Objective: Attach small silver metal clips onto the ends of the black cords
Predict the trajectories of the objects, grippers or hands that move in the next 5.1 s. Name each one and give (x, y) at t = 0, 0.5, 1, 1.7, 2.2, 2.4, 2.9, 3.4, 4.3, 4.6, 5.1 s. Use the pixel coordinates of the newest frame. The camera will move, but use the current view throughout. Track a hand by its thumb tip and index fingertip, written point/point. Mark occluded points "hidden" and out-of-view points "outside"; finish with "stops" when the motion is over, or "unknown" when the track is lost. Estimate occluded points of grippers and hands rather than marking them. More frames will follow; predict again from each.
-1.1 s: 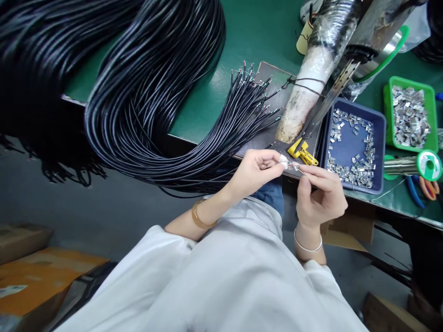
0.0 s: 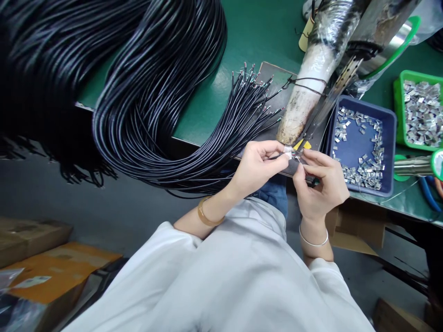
black cord: (274, 157) (275, 158) (273, 162) (272, 169) (274, 176) (273, 166) (273, 162) (273, 161) hidden hidden hidden
black cord: hidden hidden hidden hidden hidden hidden hidden hidden (261, 162) (268, 180) (263, 173)
small silver metal clip: (296, 155) (295, 156) (294, 158) (296, 162) (298, 167) (298, 162) (296, 157) (298, 157) hidden hidden hidden
thin solder wire: hidden hidden hidden hidden hidden hidden hidden hidden hidden (356, 107) (362, 118)
left hand: (293, 158)/(291, 160) (295, 159)/(291, 161) (294, 163)/(292, 165) (292, 169)/(298, 172) (289, 174)/(297, 170) (290, 166)/(292, 167) (295, 162)/(294, 163) (296, 158)/(293, 163) (267, 162)/(270, 153) (284, 183)/(285, 183) (286, 174)/(284, 174)
right hand: (298, 167)/(300, 169) (298, 168)/(300, 169) (298, 167)/(300, 168) (314, 173)/(315, 171) (319, 169)/(318, 170) (322, 172)/(329, 168) (297, 166)/(300, 168) (298, 166)/(300, 166) unknown

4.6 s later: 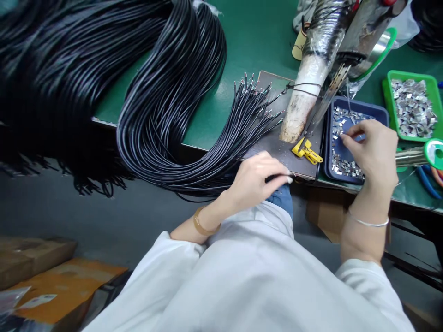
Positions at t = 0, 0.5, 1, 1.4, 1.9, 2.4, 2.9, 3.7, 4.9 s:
black cord: (274, 177) (269, 171) (280, 168) (280, 172) (282, 176) (279, 175) (281, 178) (277, 169) (278, 159)
small silver metal clip: hidden (346, 141) (322, 166) (302, 166) (301, 169) (299, 170) (299, 171) (299, 168) (298, 155)
thin solder wire: (350, 106) (356, 115) hidden hidden hidden hidden (313, 139) hidden (324, 133)
left hand: (290, 179)/(290, 179) (291, 170)/(288, 171) (303, 167)/(299, 169) (303, 171)/(300, 174) (300, 175)/(297, 179) (299, 175)/(298, 171) (296, 175)/(298, 176) (297, 169)/(294, 169) (296, 159)/(296, 159)
right hand: (342, 138)/(348, 137) (345, 148)/(352, 146) (328, 165)/(333, 169) (303, 168)/(303, 165) (303, 170)/(302, 171) (302, 170)/(302, 169) (303, 172)/(301, 171) (301, 176)/(305, 176) (300, 165)/(302, 165)

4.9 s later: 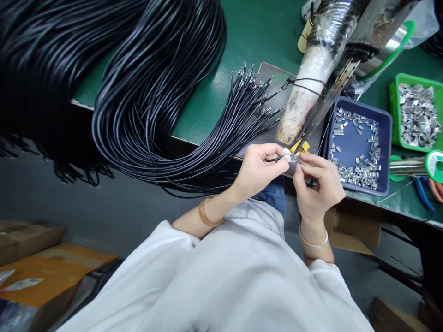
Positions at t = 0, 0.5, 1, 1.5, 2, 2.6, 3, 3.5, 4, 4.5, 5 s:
black cord: (273, 160) (273, 158) (273, 159) (273, 160) (273, 160) (273, 165) (272, 169) (273, 161) (273, 159) (272, 169) (269, 170)
small silver metal clip: (293, 158) (294, 157) (295, 157) (295, 157) (295, 157) (297, 164) (293, 173) (294, 160) (294, 157) (294, 167) (292, 167)
left hand: (291, 161)/(292, 162) (291, 160)/(292, 160) (292, 160)/(293, 160) (292, 161)/(291, 161) (293, 162)/(291, 162) (292, 167)/(292, 169) (291, 177)/(288, 177) (291, 163)/(292, 166) (292, 163)/(292, 162) (290, 170)/(289, 173) (290, 171)/(291, 173)

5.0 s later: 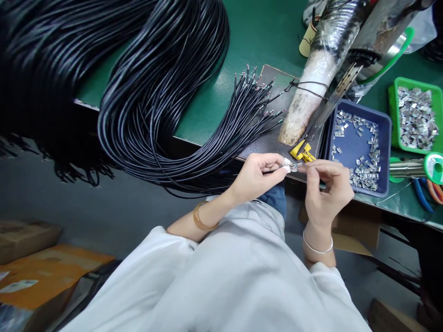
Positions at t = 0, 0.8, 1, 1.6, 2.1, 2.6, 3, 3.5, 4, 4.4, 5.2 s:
black cord: (271, 171) (273, 159) (270, 162) (270, 159) (272, 159) (274, 168) (271, 173) (271, 178) (270, 166) (274, 163) (275, 184)
small silver metal clip: (294, 168) (295, 156) (293, 158) (295, 155) (297, 156) (296, 166) (294, 173) (293, 169) (295, 162) (297, 158) (289, 187)
thin solder wire: hidden hidden hidden hidden hidden hidden hidden hidden hidden (324, 139) (345, 126)
left hand: (293, 172)/(293, 174) (293, 160)/(295, 160) (291, 163)/(292, 164) (292, 161)/(294, 162) (292, 161)/(294, 162) (293, 173)/(294, 170) (293, 173)/(292, 181) (287, 178)/(293, 175) (290, 164)/(291, 167) (294, 162)/(294, 163) (282, 189)/(281, 192)
right hand: (305, 170)/(307, 170) (295, 165)/(297, 164) (294, 168)/(296, 169) (296, 166)/(299, 167) (298, 167)/(300, 168) (301, 167)/(303, 167) (306, 173)/(310, 172) (292, 175)/(293, 177) (314, 171)/(320, 169) (298, 164)/(300, 167) unknown

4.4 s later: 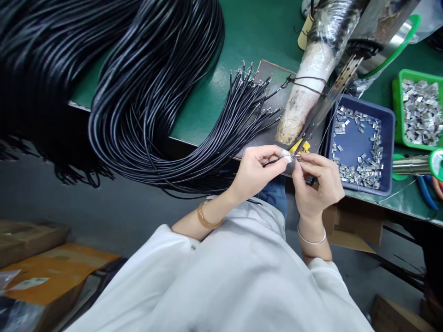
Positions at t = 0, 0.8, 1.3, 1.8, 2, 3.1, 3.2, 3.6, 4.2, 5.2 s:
black cord: (271, 162) (273, 184) hidden hidden hidden hidden hidden hidden hidden hidden
black cord: hidden hidden (257, 127) (260, 155) (272, 174) (273, 169) (273, 169) (270, 164) (272, 160) (273, 157)
small silver metal clip: (295, 157) (288, 187) hidden hidden hidden hidden hidden hidden hidden hidden
small silver metal clip: hidden hidden (338, 145) (359, 161) (323, 176) (294, 169) (292, 170) (294, 163) (295, 159) (294, 156)
thin solder wire: (323, 136) (346, 123) (355, 117) (357, 125) (335, 142) hidden hidden hidden hidden hidden
left hand: (292, 161)/(292, 162) (280, 189)/(280, 192) (260, 129)/(262, 122) (277, 162)/(281, 152) (295, 191)/(297, 185) (296, 169)/(290, 172) (296, 170)/(290, 172) (294, 166)/(291, 169) (294, 161)/(294, 163) (292, 159)/(294, 160)

